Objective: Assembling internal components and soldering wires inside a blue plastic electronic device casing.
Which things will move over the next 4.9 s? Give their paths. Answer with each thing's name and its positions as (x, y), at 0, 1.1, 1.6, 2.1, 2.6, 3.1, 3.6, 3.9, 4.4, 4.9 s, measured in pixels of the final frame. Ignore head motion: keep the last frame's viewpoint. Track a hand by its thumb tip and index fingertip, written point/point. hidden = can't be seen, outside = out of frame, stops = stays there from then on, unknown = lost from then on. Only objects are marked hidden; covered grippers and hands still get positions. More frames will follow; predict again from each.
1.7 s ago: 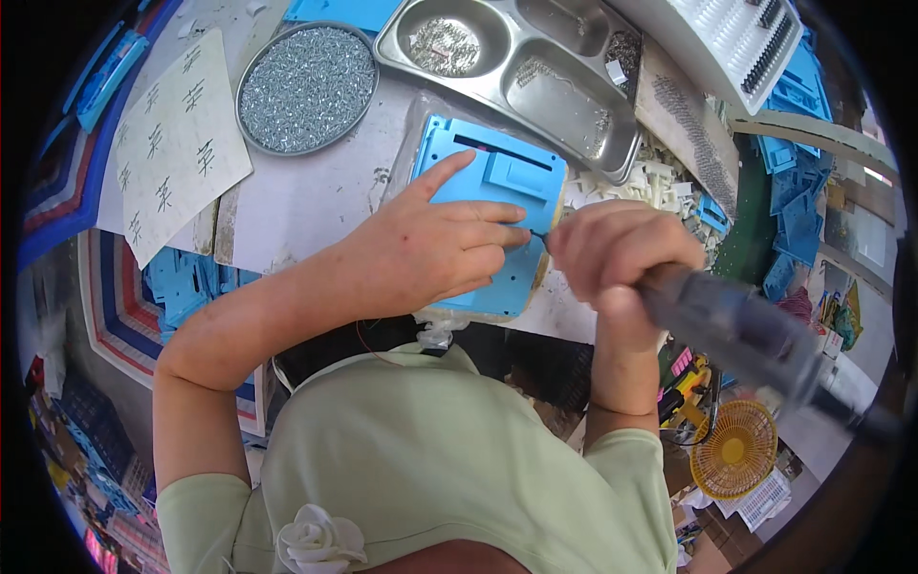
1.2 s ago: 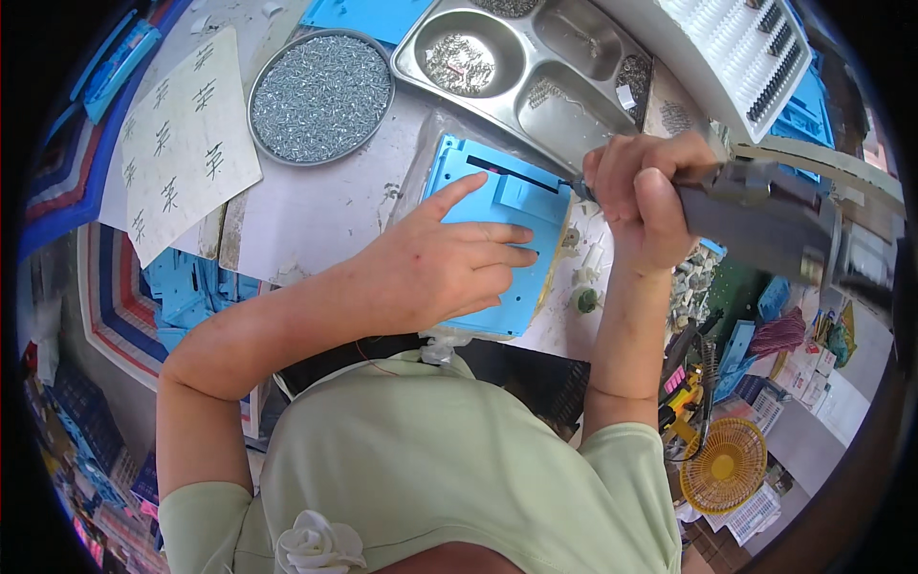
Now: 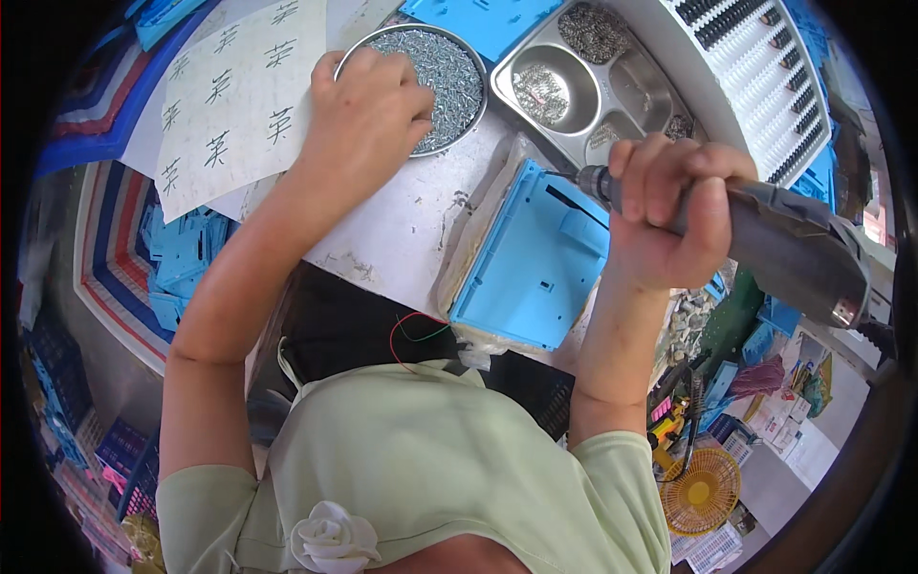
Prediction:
grey electric screwdriver: (760, 234) (744, 265) (717, 370) (653, 378) (670, 434) (643, 473) (598, 452) (641, 459) (653, 482) (622, 454)
left hand: (425, 115)/(420, 108) (482, 227)/(492, 216) (479, 234)/(482, 217) (419, 110)/(406, 112) (462, 277)/(466, 265) (452, 313)/(450, 299) (447, 332)/(429, 324) (452, 336)/(443, 317) (461, 338)/(472, 326) (404, 304)/(441, 261)
right hand: (718, 198)/(706, 169) (677, 242)/(670, 195) (695, 384)/(670, 312) (510, 356)/(543, 317) (644, 470)/(646, 403) (597, 498)/(591, 425) (471, 408)/(496, 390) (571, 490)/(569, 410) (607, 512)/(611, 449) (511, 445)/(534, 393)

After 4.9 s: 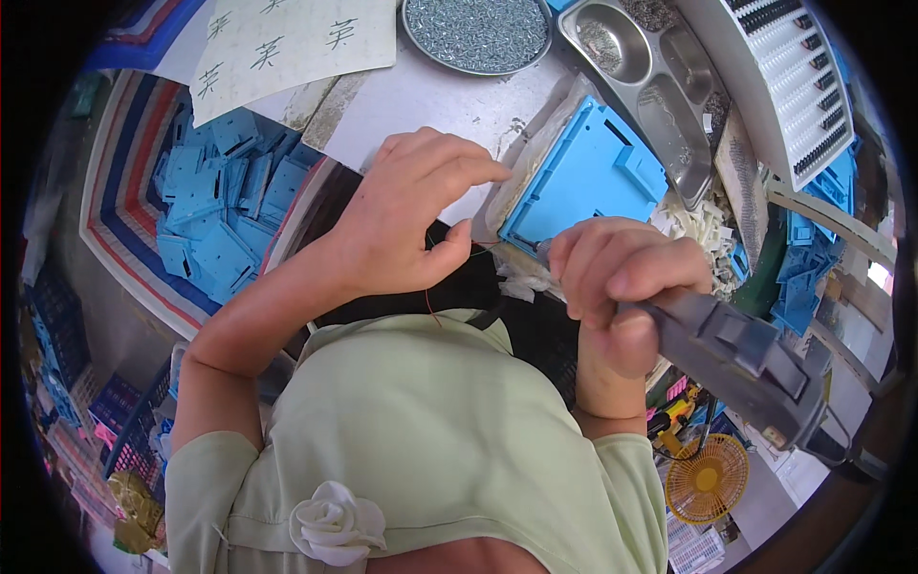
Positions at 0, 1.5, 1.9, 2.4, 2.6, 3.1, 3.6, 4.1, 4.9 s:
grey electric screwdriver: (717, 349) (761, 374) (809, 213) (811, 194) (810, 200) (819, 249) (818, 258) (817, 99) (817, 99)
closed blue plastic casing: (585, 187) (553, 203) (367, 79) (252, 159) stops
left hand: (452, 219)/(501, 172) (587, 194)/(617, 161) (291, 71)/(264, 48) (202, 196)/(187, 199) (207, 28)/(208, 29) unknown
right hand: (599, 341)/(618, 288) (730, 320)/(734, 306) (804, 214)/(813, 202) (805, 183)/(813, 173) (800, 182)/(812, 173) (802, 225)/(822, 215) (794, 231)/(817, 226) (551, 128)/(568, 53) (668, 221)/(643, 211)

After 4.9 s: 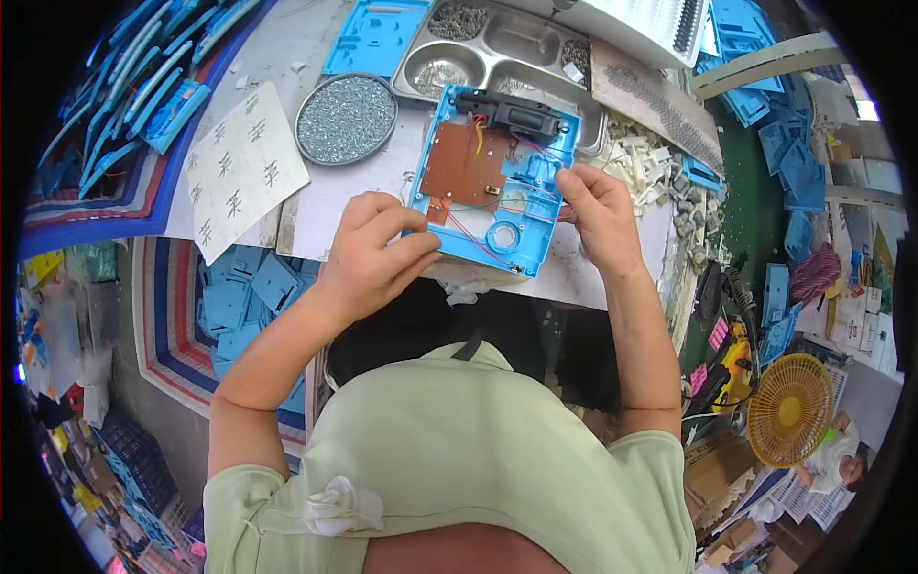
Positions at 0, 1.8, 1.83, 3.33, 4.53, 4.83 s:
grey electric screwdriver: outside outside outside hidden (688, 29) outside
open blue casing with circuit board: (495, 179) (494, 197) (490, 198) (491, 195) (483, 200) (492, 198)
left hand: (427, 259)/(436, 242) (462, 267)/(454, 259) (455, 266)/(447, 259) (418, 332)/(410, 323) (442, 278)/(445, 262) (458, 271)/(465, 251)
right hand: (556, 176)/(540, 183) (563, 214)/(566, 197) (559, 216)/(563, 198) (443, 277)/(451, 259) (738, 44)/(743, 42) (690, 199)/(701, 189)

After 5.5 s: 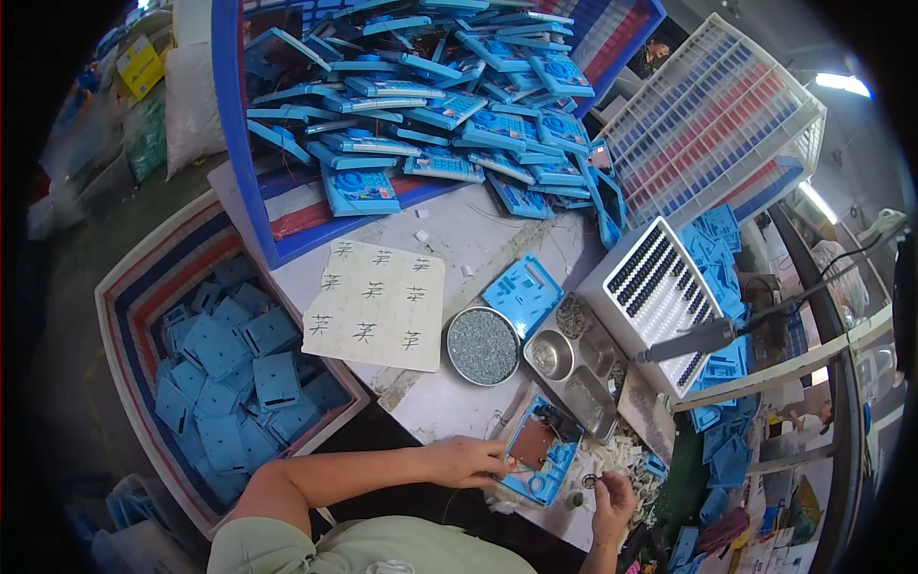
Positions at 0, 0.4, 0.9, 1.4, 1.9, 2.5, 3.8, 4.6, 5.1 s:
small round black speaker: (590, 481) (600, 474) (578, 479) (566, 483) (539, 481) stops
white plastic button piece: hidden hidden hidden hidden hidden hidden (618, 507) (606, 469) (562, 498)
left hand: (492, 486)/(501, 476) (496, 486)/(504, 476) (496, 486)/(503, 478) (478, 481)/(490, 473) (473, 481)/(489, 472) (471, 481)/(489, 472) (566, 373)/(562, 371) (581, 450)/(580, 454) (542, 494)/(543, 495)
right hand: (596, 485)/(603, 478) (607, 477)/(613, 470) (585, 480)/(588, 475) (573, 489)/(576, 480) (545, 484)/(547, 477) (537, 490)/(545, 482) (610, 510)/(616, 502) (586, 479)/(604, 464) (547, 513)/(563, 499)

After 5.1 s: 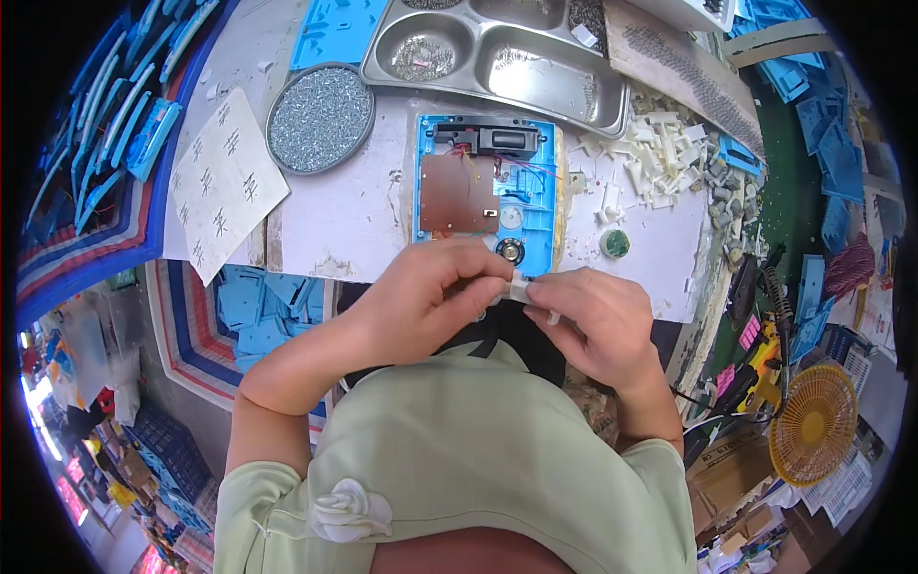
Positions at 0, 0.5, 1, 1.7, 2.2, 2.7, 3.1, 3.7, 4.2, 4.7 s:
white plastic button piece: (522, 293) (622, 302) (550, 230) (515, 219) (524, 220) stops
grey plastic button piece: hidden hidden hidden hidden hidden hidden (577, 214) (576, 209) (655, 232) (670, 234)
left hand: (494, 289)/(508, 284) (524, 222)/(519, 213) (478, 199)/(477, 193) (484, 206)/(484, 199) (472, 201)/(467, 197) (507, 208)/(503, 191) (548, 230)/(551, 203) (544, 209)/(557, 192) (627, 223)/(639, 211) (614, 45)/(595, 35)
right hand: (529, 312)/(534, 289) (626, 316)/(617, 284) (570, 248)/(575, 221) (537, 232)/(535, 214) (725, 194)/(734, 175) (751, 199)/(755, 198) (580, 238)/(587, 205) (580, 229)/(582, 186) (656, 254)/(659, 212) (665, 249)/(674, 216)

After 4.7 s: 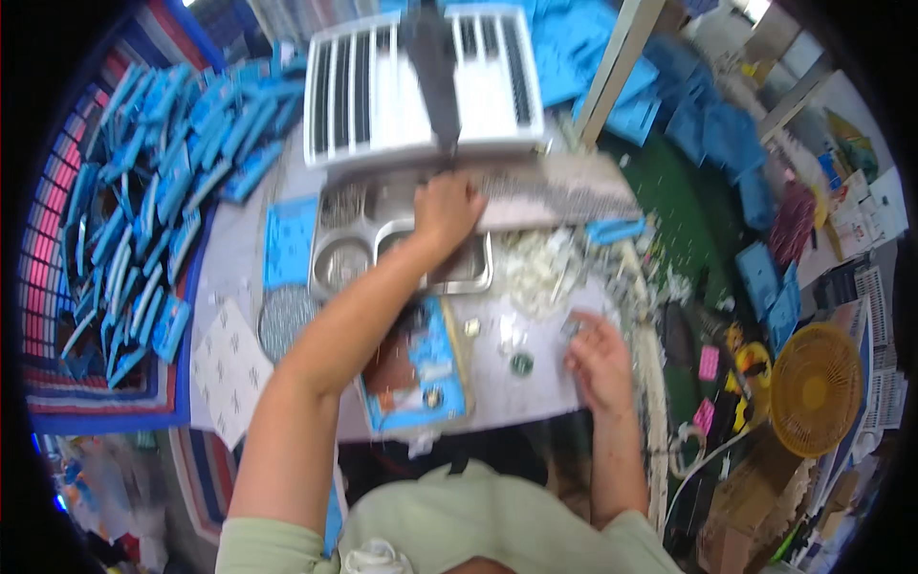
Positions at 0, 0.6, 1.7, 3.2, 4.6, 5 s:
grey plastic button piece: (572, 329) (568, 332) (536, 354) (452, 414) (455, 336) (442, 335)
left hand: (481, 196)/(466, 194) (481, 194)/(478, 192) (399, 413)/(404, 405) (435, 422)/(431, 411) (399, 372)/(404, 358) (401, 387)/(405, 368)
right hand: (570, 343)/(573, 312) (567, 346)/(569, 315) (545, 368)/(534, 343) (459, 423)/(446, 387) (465, 345)/(458, 326) (454, 344)/(444, 325)

